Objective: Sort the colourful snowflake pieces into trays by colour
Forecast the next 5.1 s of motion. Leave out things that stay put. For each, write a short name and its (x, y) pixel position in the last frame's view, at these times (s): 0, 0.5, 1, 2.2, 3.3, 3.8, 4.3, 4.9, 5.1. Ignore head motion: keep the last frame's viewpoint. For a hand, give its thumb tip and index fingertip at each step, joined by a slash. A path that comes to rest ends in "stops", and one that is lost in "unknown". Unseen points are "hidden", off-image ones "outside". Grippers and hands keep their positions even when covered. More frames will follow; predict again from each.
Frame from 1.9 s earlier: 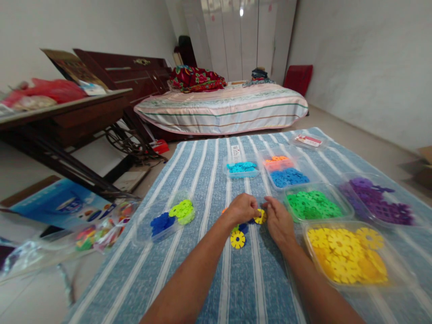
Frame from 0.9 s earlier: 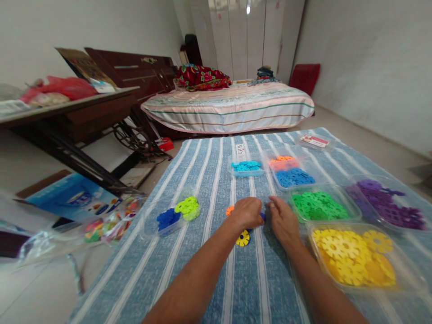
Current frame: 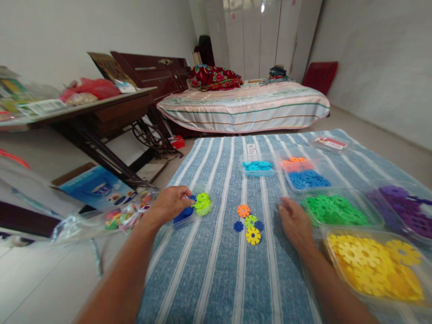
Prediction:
large yellow snowflake piece: (253, 235) (253, 235) (253, 235) (253, 235) (304, 249) hidden hidden hidden hidden
left hand: (194, 202)/(192, 202) (179, 205)/(178, 205) (236, 229)/(238, 227) (209, 207)/(210, 212) (307, 249)/(306, 250) (256, 222)/(255, 225) (258, 227)/(258, 227) (183, 207)/(183, 213) (192, 205)/(193, 210)

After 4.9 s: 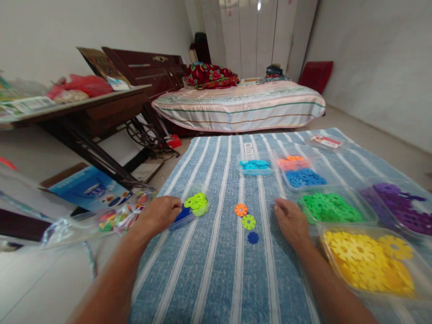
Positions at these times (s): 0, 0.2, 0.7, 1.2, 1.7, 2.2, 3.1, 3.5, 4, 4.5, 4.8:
orange snowflake piece: (241, 210) (241, 210) (241, 210) (241, 210) (241, 210) (241, 210) (263, 174) hidden hidden hidden hidden
dark blue snowflake piece: hidden hidden hidden hidden (245, 214) (245, 214) (245, 214) (245, 214) (246, 213) (253, 241) (253, 241)
left hand: (179, 207)/(180, 214) (189, 206)/(189, 211) (251, 222)/(247, 219) (253, 230)/(249, 223) (194, 197)/(193, 200) (218, 198)/(217, 201) (262, 172)/(261, 172) (266, 175)/(265, 176) (244, 218)/(244, 215) (252, 249)/(255, 245) (252, 251)/(254, 243)

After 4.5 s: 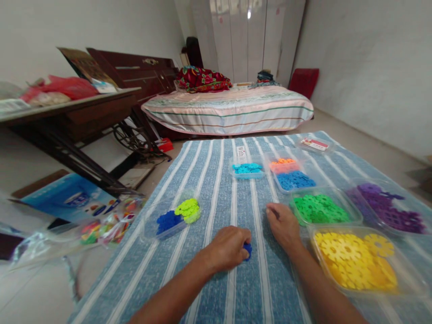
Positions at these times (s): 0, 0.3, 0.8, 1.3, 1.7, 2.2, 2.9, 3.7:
dark blue snowflake piece: (247, 248) (247, 247) (223, 233) hidden hidden hidden hidden hidden
dark blue snowflake piece: (248, 253) (247, 251) (224, 235) hidden hidden hidden hidden hidden
left hand: (246, 257)/(249, 252) (245, 259)/(248, 250) (223, 239)/(221, 241) (170, 220)/(169, 222) (163, 217)/(165, 212) (219, 233)/(218, 233) (224, 245)/(226, 240) (234, 249)/(235, 227)
right hand: (270, 210)/(265, 207) (270, 211)/(265, 208) (269, 212)/(266, 209) (270, 212)/(266, 210) (270, 211)/(266, 208) (269, 211)/(265, 208) (267, 214)/(264, 210) (242, 206)/(249, 193)

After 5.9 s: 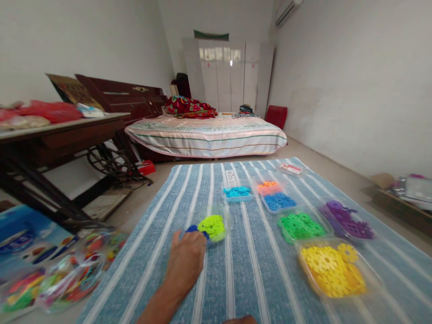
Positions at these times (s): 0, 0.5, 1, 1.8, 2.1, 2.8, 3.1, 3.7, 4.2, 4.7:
clear tray for dark blue and lime pieces: (205, 232) (242, 211) stops
clear tray of yellow pieces: (334, 269) (334, 269) (334, 269) (320, 262) stops
clear tray of purple pieces: (347, 221) (347, 221) (347, 221) (347, 221) (347, 221) (347, 221) (332, 211) (309, 193) (305, 190) (305, 190)
left hand: (200, 247)/(206, 247) (241, 220)/(244, 219) (240, 217)/(236, 207) unknown

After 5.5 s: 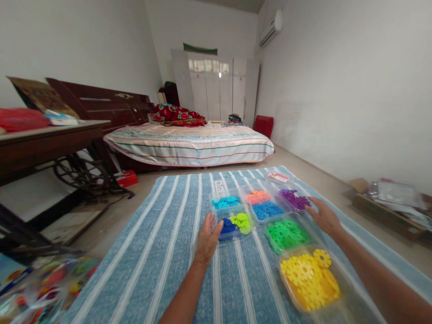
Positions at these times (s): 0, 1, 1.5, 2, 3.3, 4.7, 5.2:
clear tray for dark blue and lime pieces: (233, 226) (233, 226) (233, 226) (233, 226) (233, 226) (201, 281) (131, 266)
left hand: (221, 221)/(212, 213) (221, 222)/(212, 213) (221, 222)/(211, 213) (221, 222)/(212, 213) (203, 221)/(203, 219) (183, 239)/(200, 241) (212, 259)/(210, 248)
right hand: (307, 207)/(306, 201) (287, 200)/(287, 193) (282, 191)/(285, 196) unknown

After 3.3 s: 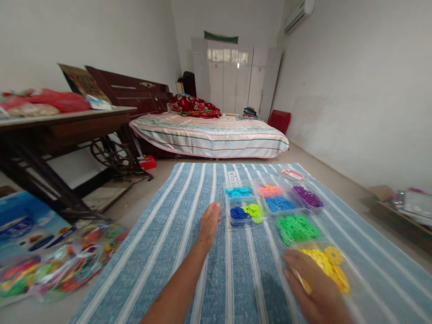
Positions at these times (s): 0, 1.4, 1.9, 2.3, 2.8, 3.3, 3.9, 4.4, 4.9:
clear tray for dark blue and lime pieces: (246, 213) (219, 251) (160, 231) (153, 230) stops
clear tray for turquoise pieces: (239, 192) (239, 192) (239, 192) (235, 195) (218, 240) (225, 231) (205, 191) (207, 195) (207, 195)
left hand: (218, 204)/(217, 203) (200, 217)/(214, 221) (224, 238)/(223, 228) (215, 224)/(214, 217) (192, 213)/(208, 214) (196, 214)/(214, 220) (222, 230)/(222, 221) (222, 230)/(220, 218) (225, 230)/(223, 218)
right hand: (289, 274)/(282, 261) (234, 236)/(234, 242) (175, 232)/(179, 230) (234, 198)/(233, 198) (222, 239)/(224, 237) (232, 209)/(235, 215) (209, 193)/(209, 194) (268, 204)/(269, 202) (303, 210)/(306, 215)

